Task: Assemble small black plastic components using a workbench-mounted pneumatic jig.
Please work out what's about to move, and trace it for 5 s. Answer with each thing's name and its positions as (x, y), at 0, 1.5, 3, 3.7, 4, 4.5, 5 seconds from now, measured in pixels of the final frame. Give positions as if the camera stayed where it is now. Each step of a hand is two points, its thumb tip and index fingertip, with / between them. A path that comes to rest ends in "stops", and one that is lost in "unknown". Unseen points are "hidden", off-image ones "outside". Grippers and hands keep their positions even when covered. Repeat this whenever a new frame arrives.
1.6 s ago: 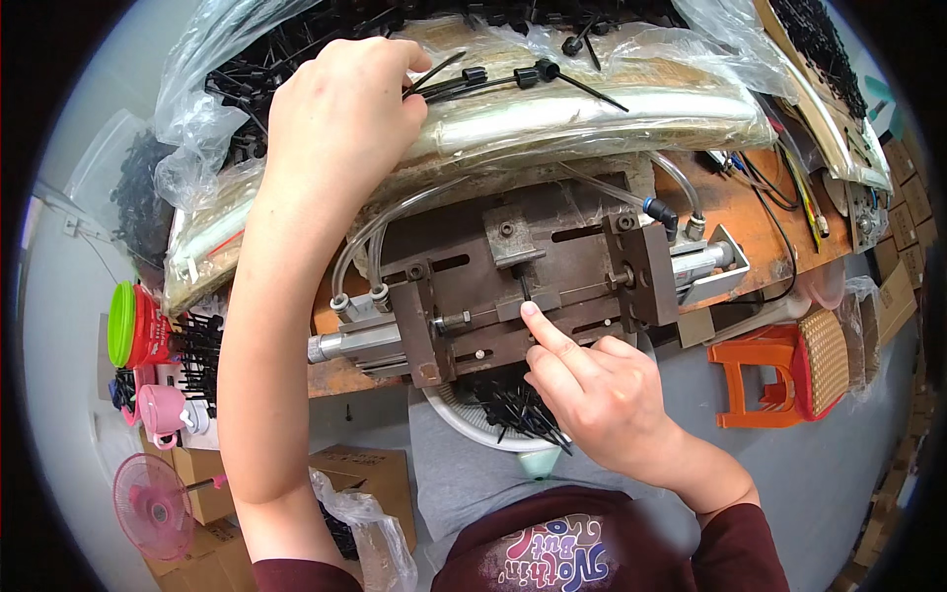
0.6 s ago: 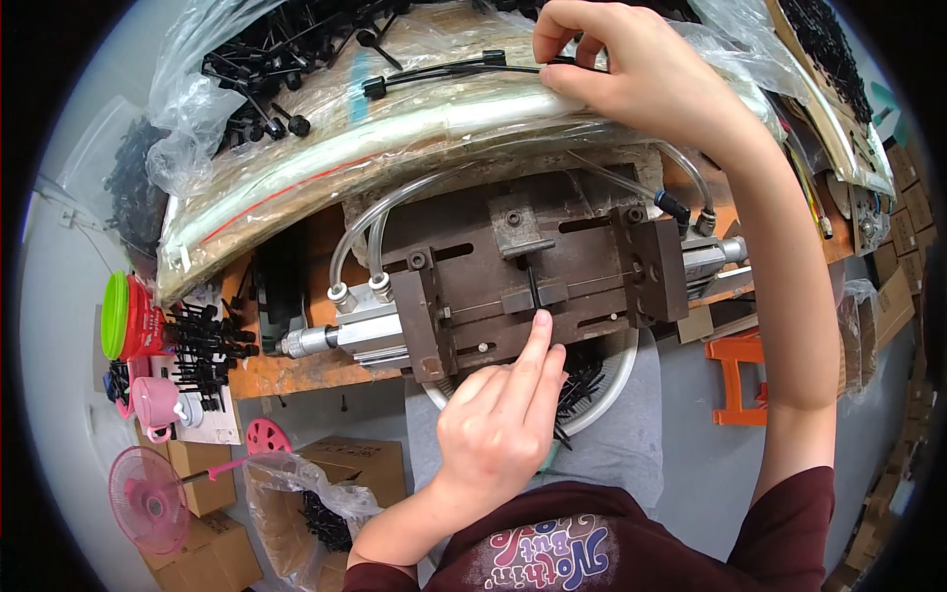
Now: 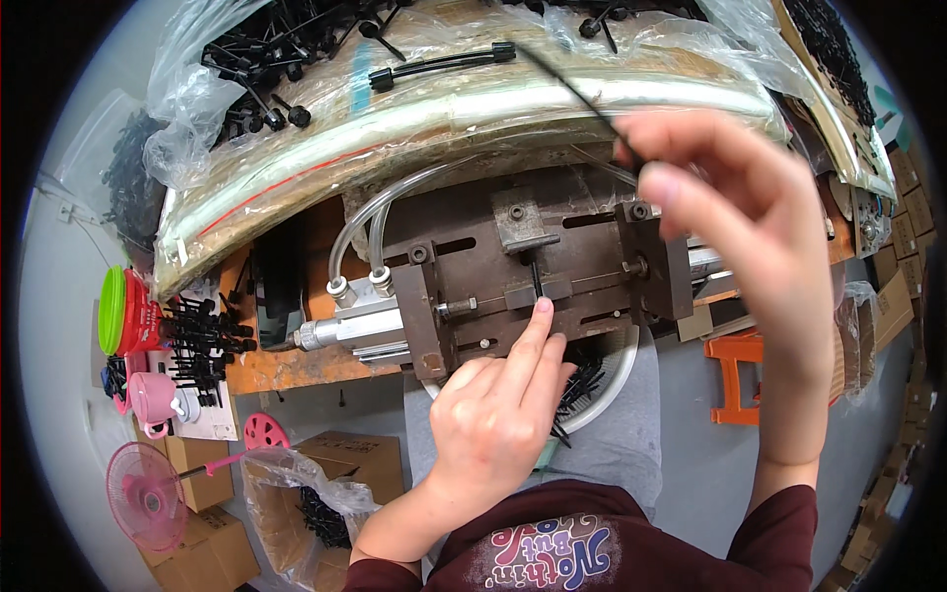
black plastic stem with cap: (580, 98) (540, 281) hidden hidden hidden hidden hidden
black plastic stem with cap: hidden (666, 367) (537, 285) hidden hidden hidden hidden
black plastic stem with cap: (463, 58) (463, 58) (591, 296) (539, 299) (539, 281) (544, 309) hidden
black plastic stem with cap: (419, 71) (419, 71) (598, 239) (657, 327) (671, 378) (636, 384) (539, 313)
left hand: (557, 374)/(552, 344) (551, 384)/(558, 348) (562, 373)/(553, 334) (549, 395)/(557, 363) (545, 375)/(550, 345) (580, 426)/(574, 391) (544, 401)/(549, 379)
right hand: (652, 189)/(629, 151) (660, 373)/(666, 356) (614, 264)/(581, 202) (636, 341)/(652, 314) (629, 390)/(663, 361) (618, 381)/(640, 395) (619, 369)/(614, 347)

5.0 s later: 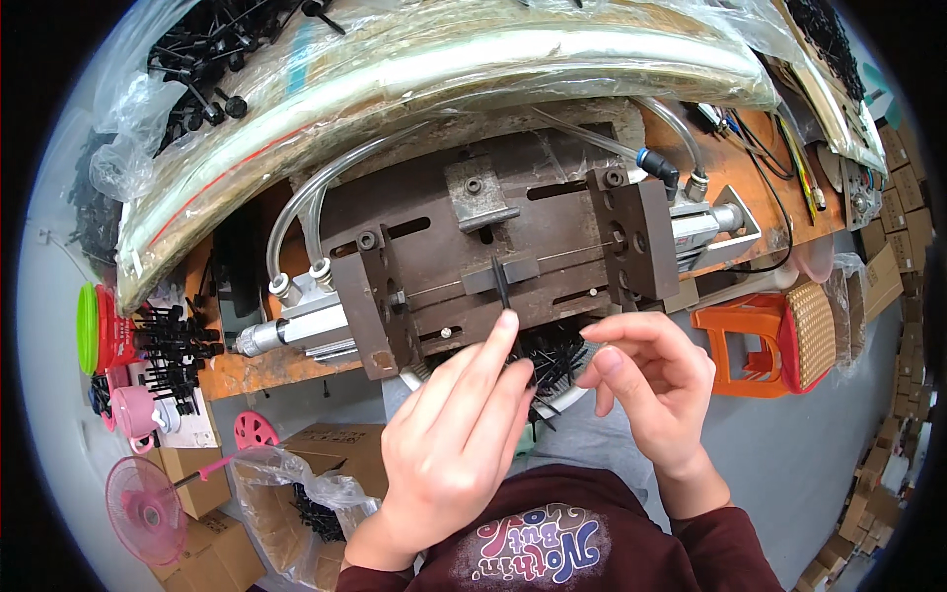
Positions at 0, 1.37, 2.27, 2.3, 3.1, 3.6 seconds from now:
white basket of black parts: (550, 363) (495, 358) (494, 356) (495, 357) (504, 354) (504, 370)
left hand: (515, 392)/(517, 369) (485, 432)/(486, 429) (500, 435)/(504, 424) (500, 435)/(503, 425) (521, 438)/(513, 427) (515, 435)/(513, 430)
right hand: (594, 355)/(588, 331) (512, 374)/(486, 315) (559, 434)/(566, 421) (561, 435)/(569, 420) outside outside

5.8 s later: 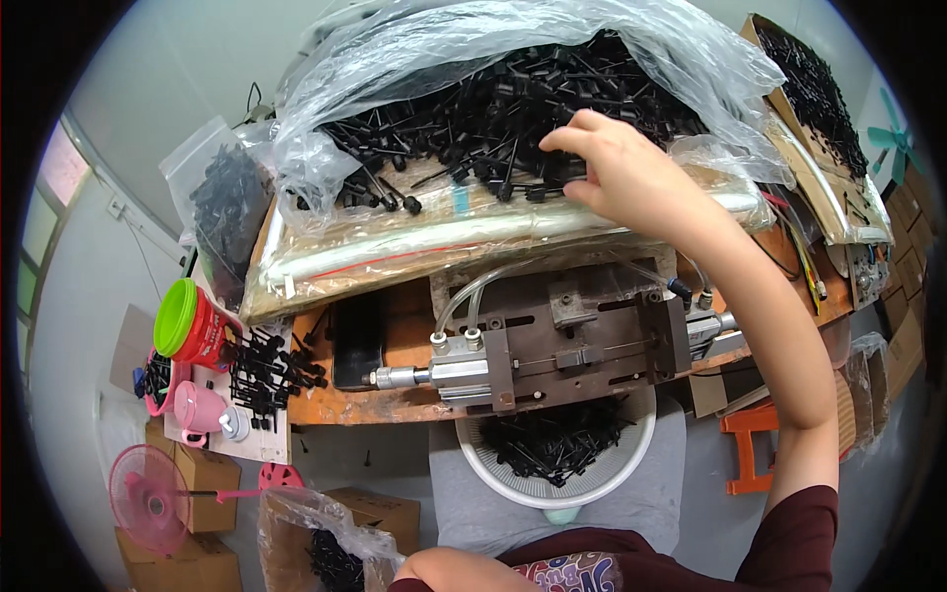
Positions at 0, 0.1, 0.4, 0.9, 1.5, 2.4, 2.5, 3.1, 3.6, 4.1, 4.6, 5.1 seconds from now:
heap of black plastic stems: (533, 118) (564, 120) (550, 165) stops
bunch of black plastic stems: hidden hidden hidden hidden (669, 152) (680, 367) (672, 380) (734, 385) (713, 408) (683, 430) (677, 411) (637, 404)
black plastic stem with cap: hidden hidden hidden hidden hidden hidden (652, 424) (584, 351) (583, 347) (588, 371) hidden hidden
black plastic stem with cap: hidden hidden hidden hidden hidden hidden hidden hidden (685, 421) (655, 422) (582, 354) (580, 351)
left hand: outside outside outside (597, 520)/(597, 520) (606, 523)/(620, 513) (627, 457)/(625, 401) (624, 464)/(635, 420) (586, 425)/(590, 399) (586, 420)/(590, 395) (631, 470)/(630, 421) (586, 430)/(591, 402) (585, 420)/(587, 397)
right hand: (577, 187)/(552, 144) (602, 198)/(585, 170) (634, 197)/(632, 180) (642, 182)/(632, 151) (666, 172)/(642, 128) (673, 366)/(657, 360) (662, 389)/(645, 383) (699, 376)/(695, 353) (657, 412)/(675, 396) (639, 416)/(655, 410) (620, 468)/(672, 390) (619, 457)/(632, 430)

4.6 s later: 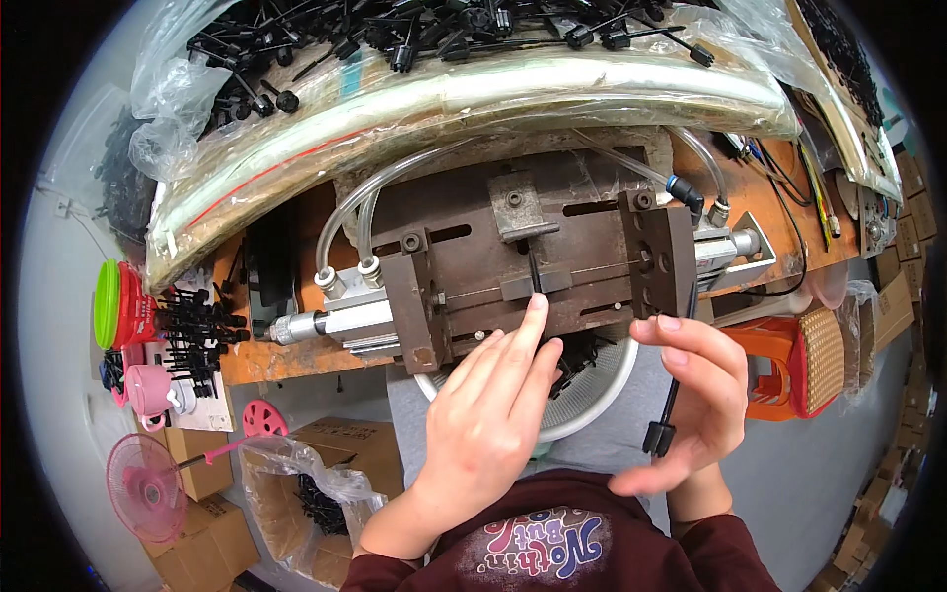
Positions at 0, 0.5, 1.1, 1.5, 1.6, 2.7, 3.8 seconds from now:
bunch of black plastic stems: (673, 385) (614, 356) (563, 314) (536, 270) (535, 269) hidden hidden
bunch of black plastic stems: hidden hidden hidden hidden hidden (629, 43) (718, 154)
left hand: (545, 381)/(550, 347) (542, 368)/(544, 340) (544, 457)/(547, 431) (551, 464)/(550, 432) (553, 461)/(552, 431) (546, 466)/(543, 451) (580, 435)/(557, 350)
right hand: (586, 454)/(668, 356) (588, 426)/(605, 400) (581, 393)/(580, 370) (563, 368)/(561, 347) (563, 368)/(561, 347) (657, 37)/(623, 25) (718, 173)/(710, 124)

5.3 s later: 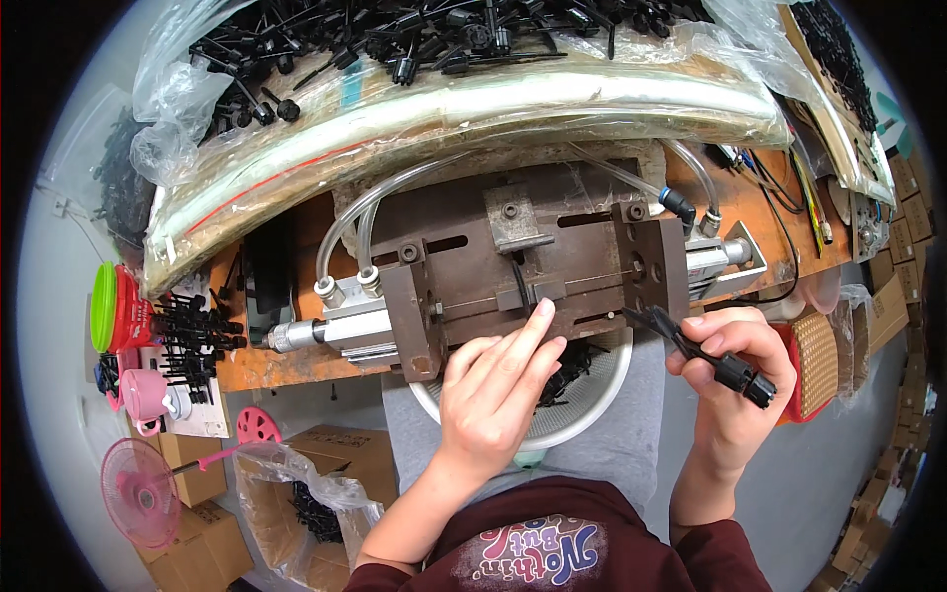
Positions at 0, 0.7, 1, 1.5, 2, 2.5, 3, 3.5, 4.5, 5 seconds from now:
bunch of black plastic stems: (710, 358) (696, 378) (714, 365) (609, 398) (652, 391) (656, 391) (655, 408) (661, 390) (584, 349) (534, 280)
black plastic stem with cap: (522, 289) (529, 275) (528, 275) (535, 320) hidden hidden hidden hidden hidden hidden
black plastic stem with cap: hidden hidden (703, 346) (563, 371) (526, 335) (530, 283) (535, 302) hidden hidden hidden
black plastic stem with cap: hidden hidden hidden hidden hidden hidden (640, 398) (538, 311) (535, 298) hidden
left hand: (548, 368)/(555, 340) (544, 367)/(549, 330) (545, 371)/(547, 336) (596, 424)/(597, 418) (553, 410)/(546, 376) (547, 375)/(544, 346) (575, 412)/(566, 372) (561, 408)/(553, 370) (549, 394)/(541, 370) (540, 525)/(520, 476)
right hand: (664, 375)/(704, 344) (654, 398)/(695, 367) (693, 383)/(726, 357) (590, 405)/(621, 383) (619, 391)/(652, 384) (623, 402)/(644, 388) (617, 409)/(627, 394) (605, 410)/(633, 369) (582, 411)/(588, 391) (555, 372)/(554, 355)

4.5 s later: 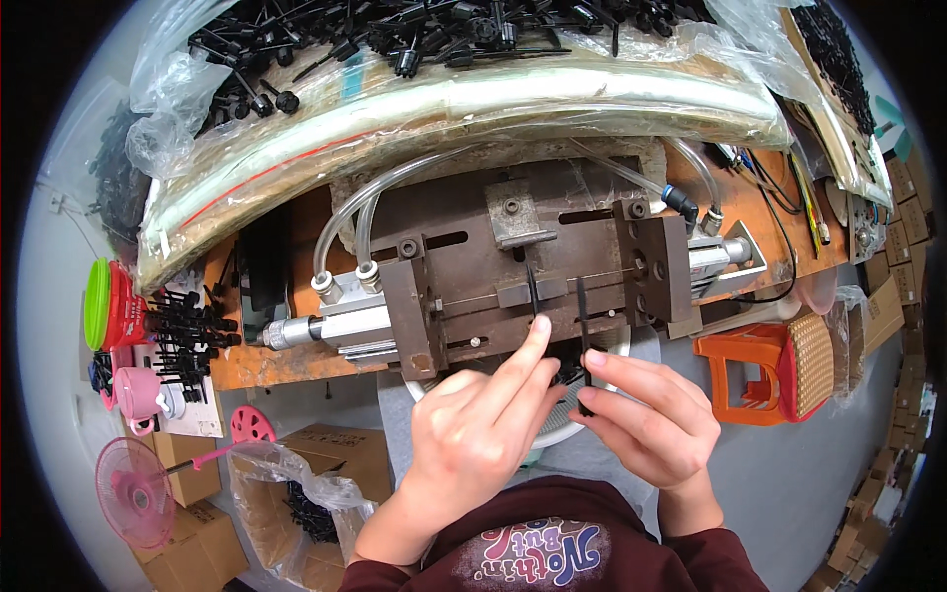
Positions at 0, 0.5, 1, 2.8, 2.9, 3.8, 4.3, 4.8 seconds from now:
bunch of black plastic stems: (584, 348) (534, 278) (533, 270) hidden hidden hidden hidden hidden
bunch of black plastic stems: hidden hidden hidden hidden hidden outside outside (765, 2)
left hand: (548, 393)/(540, 369) (542, 526)/(521, 476) unknown
right hand: (582, 410)/(589, 390) (554, 371)/(554, 354) (555, 358)/(552, 351) (542, 433)/(544, 422) (560, 406)/(561, 397) (531, 33)/(521, 8) outside unknown

